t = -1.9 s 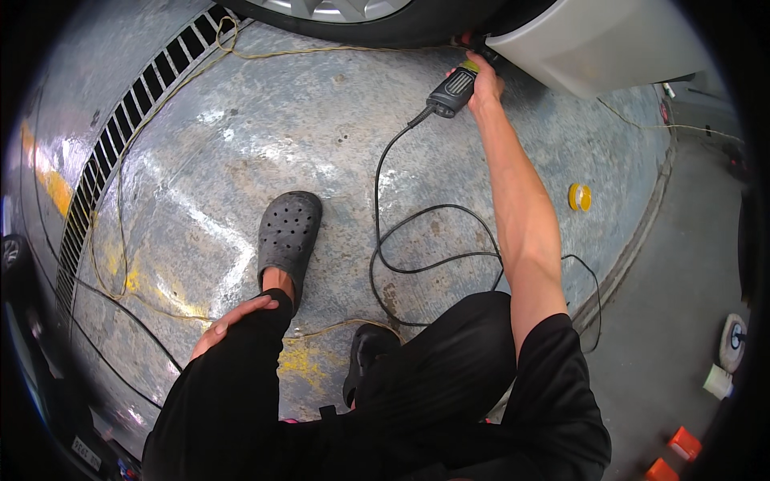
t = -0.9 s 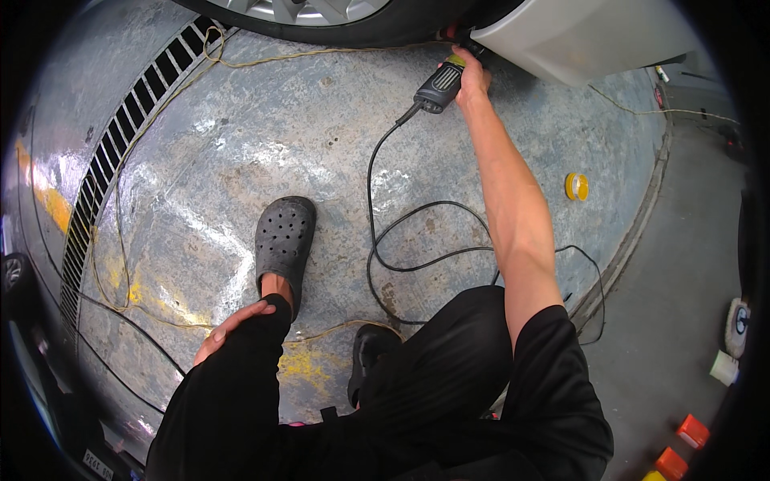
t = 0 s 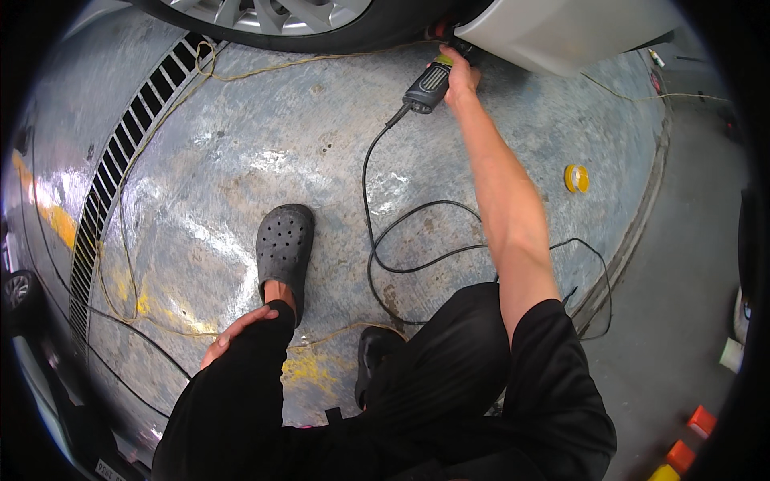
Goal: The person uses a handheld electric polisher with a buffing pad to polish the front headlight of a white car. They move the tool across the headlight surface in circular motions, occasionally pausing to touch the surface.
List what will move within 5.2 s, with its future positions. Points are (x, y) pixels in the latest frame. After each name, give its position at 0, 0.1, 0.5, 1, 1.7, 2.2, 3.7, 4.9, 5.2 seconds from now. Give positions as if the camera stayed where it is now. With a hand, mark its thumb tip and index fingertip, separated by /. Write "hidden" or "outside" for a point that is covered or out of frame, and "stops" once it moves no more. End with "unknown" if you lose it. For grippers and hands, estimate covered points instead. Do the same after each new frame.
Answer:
electric polisher with wool pad: (439, 70) (439, 70) (439, 69) (440, 67) (442, 67) (443, 67) (446, 68) (435, 194) (420, 196)
right hand: (442, 45)/(447, 51) (443, 47)/(449, 54) (442, 45)/(447, 54) (453, 45)/(447, 55) (457, 47)/(449, 54) (457, 46)/(453, 56) (459, 46)/(452, 52) (445, 209)/(416, 200) (432, 214)/(397, 206)

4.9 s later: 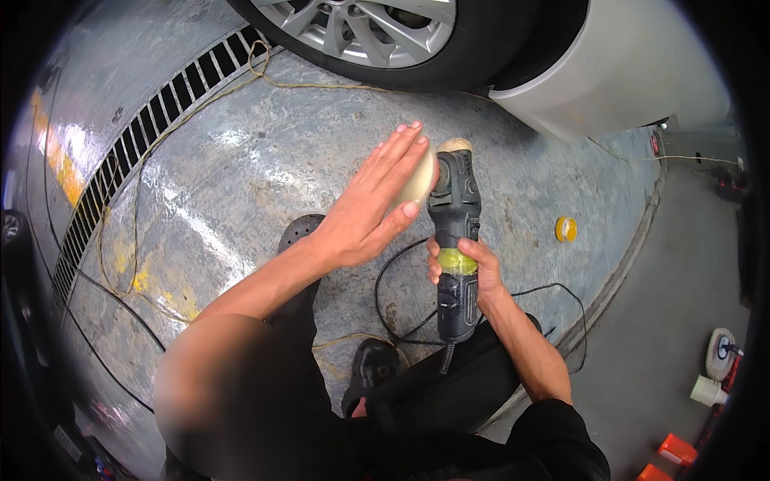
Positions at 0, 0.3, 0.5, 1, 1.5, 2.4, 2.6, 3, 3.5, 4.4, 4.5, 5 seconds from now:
electric polisher with wool pad: (455, 226) (446, 226) (448, 229) (454, 227) (449, 231) (457, 237) (453, 230) (456, 230) (450, 239) (455, 240) (451, 241) (444, 249)
left hand: (419, 209)/(424, 140) (417, 226)/(407, 146) (419, 223)/(412, 141) (418, 224)/(408, 144) (411, 210)/(399, 135) (429, 255)/(454, 198) (426, 238)/(408, 150) (470, 305)/(507, 217) (434, 238)/(412, 146) (412, 222)/(413, 185) (417, 214)/(421, 172) (429, 189)/(432, 159)
right hand: (463, 239)/(437, 229) (455, 241)/(424, 231) (460, 243)/(427, 235) (468, 244)/(432, 238) (466, 246)/(427, 236) (472, 239)/(434, 229) (473, 242)/(427, 228) (467, 248)/(439, 247) (464, 255)/(431, 266) (472, 250)/(438, 256) (468, 252)/(435, 260) (459, 262)/(431, 274)

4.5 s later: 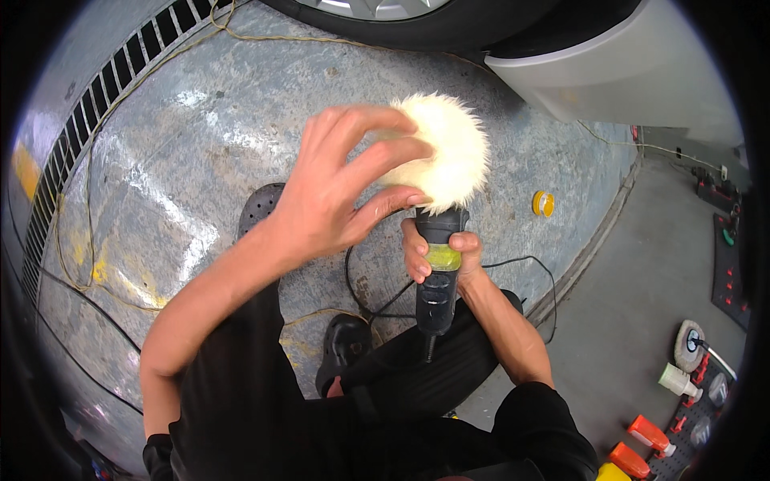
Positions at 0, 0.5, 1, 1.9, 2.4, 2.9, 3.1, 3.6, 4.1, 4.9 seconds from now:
electric polisher with wool pad: (442, 222) (433, 231) (442, 211) (484, 195) (648, 282) hidden hidden hidden hidden hidden
left hand: (411, 195)/(423, 147) (428, 167)/(434, 131) (428, 238)/(468, 155) (115, 410)/(132, 336) (554, 422)/(571, 289) unknown
right hand: (462, 238)/(421, 242) (450, 246)/(416, 257) (450, 227)/(405, 214) (485, 234)/(457, 187) (567, 384)/(653, 250) (476, 471)/(665, 287) unknown

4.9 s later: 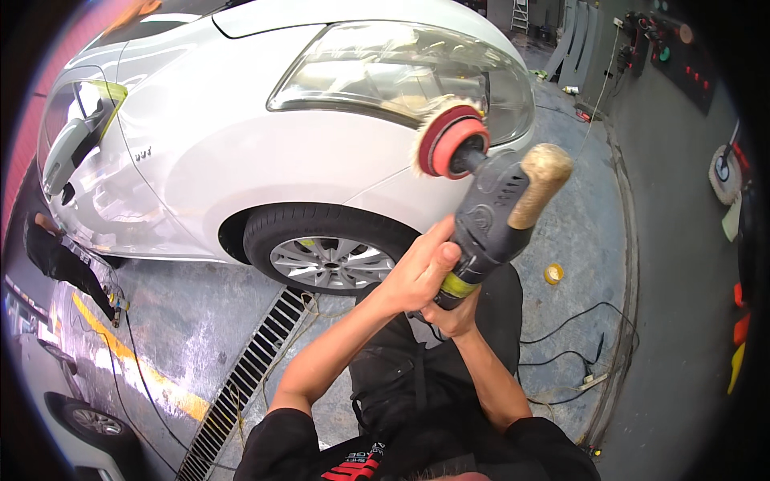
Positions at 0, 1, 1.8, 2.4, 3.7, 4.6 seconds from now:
electric polisher with wool pad: (484, 228) (500, 203) (417, 168) (467, 156) (426, 174) (361, 186)
left hand: (460, 249)/(477, 226) (492, 222)/(490, 201) (453, 195)/(430, 173) (496, 175)/(465, 149) (446, 212)/(424, 168) (390, 218)/(380, 166)
right hand: (423, 302)/(439, 261) (460, 268)/(466, 236) (432, 229)/(413, 211) (468, 209)/(446, 184) (383, 223)/(372, 191) (272, 229)/(283, 195)

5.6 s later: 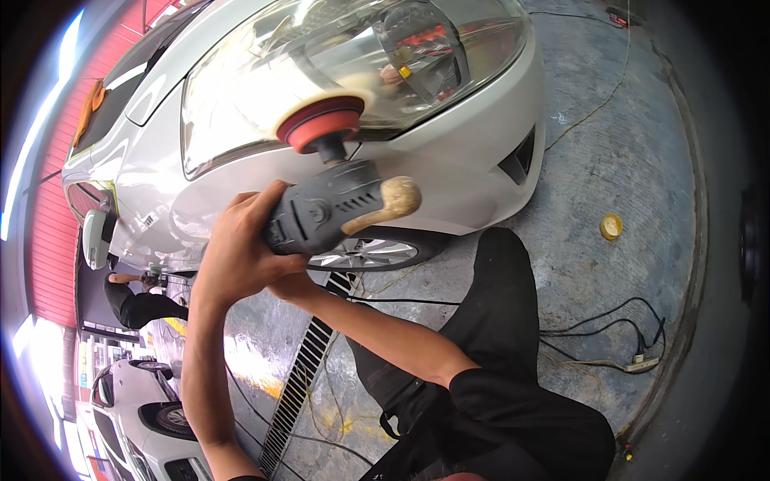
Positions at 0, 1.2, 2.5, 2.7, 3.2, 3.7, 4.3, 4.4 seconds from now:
electric polisher with wool pad: (319, 210) (386, 150) (271, 160) (380, 147) (280, 146) (406, 119) (263, 120) (298, 108)
left hand: (298, 260)/(289, 191) (392, 222)/(365, 164) (281, 167)/(319, 161) (414, 158)/(408, 152) (282, 137)/(317, 137) (432, 115)/(432, 136) (259, 98)/(313, 104) (299, 95)/(346, 106)
right hand: (246, 256)/(253, 224) (311, 249)/(325, 201) (318, 222)/(313, 195) (421, 211)/(385, 198) (314, 202)/(302, 187) (456, 183)/(386, 198) (320, 150)/(315, 192) (360, 154)/(340, 187)

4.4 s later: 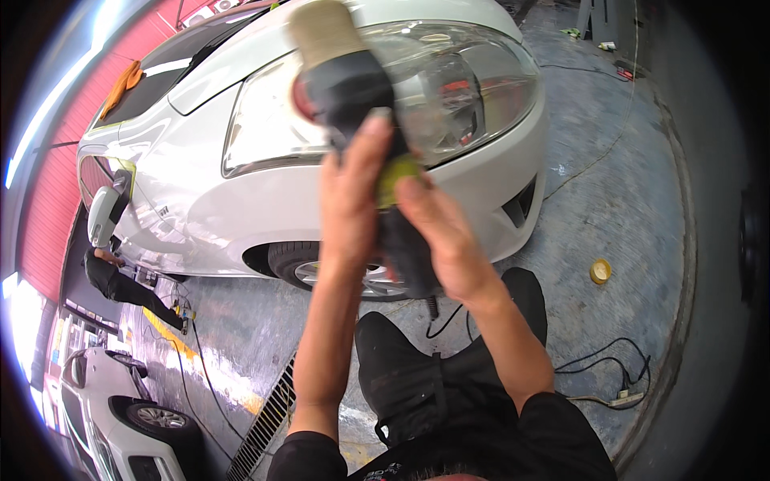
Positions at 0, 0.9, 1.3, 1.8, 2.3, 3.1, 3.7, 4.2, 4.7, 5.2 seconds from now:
electric polisher with wool pad: (367, 132) (451, 173) (341, 180) (469, 183) (380, 188) (437, 183) (328, 199) (469, 201) (468, 203) (460, 211)
left hand: (372, 122)/(399, 139) (478, 181)/(462, 174) (346, 185)/(367, 184) (494, 209)/(473, 183) (398, 203)/(403, 199) (463, 212)/(445, 190) (368, 230)/(362, 216) (469, 249)/(449, 206) (458, 253)/(432, 216) (457, 259)/(428, 226)
right hand: (418, 177)/(385, 204) (476, 230)/(417, 224) (363, 237)/(349, 215) (487, 244)/(434, 237) (397, 252)/(377, 216) (448, 240)/(421, 232) (349, 253)/(334, 219) (449, 259)/(423, 224) stops

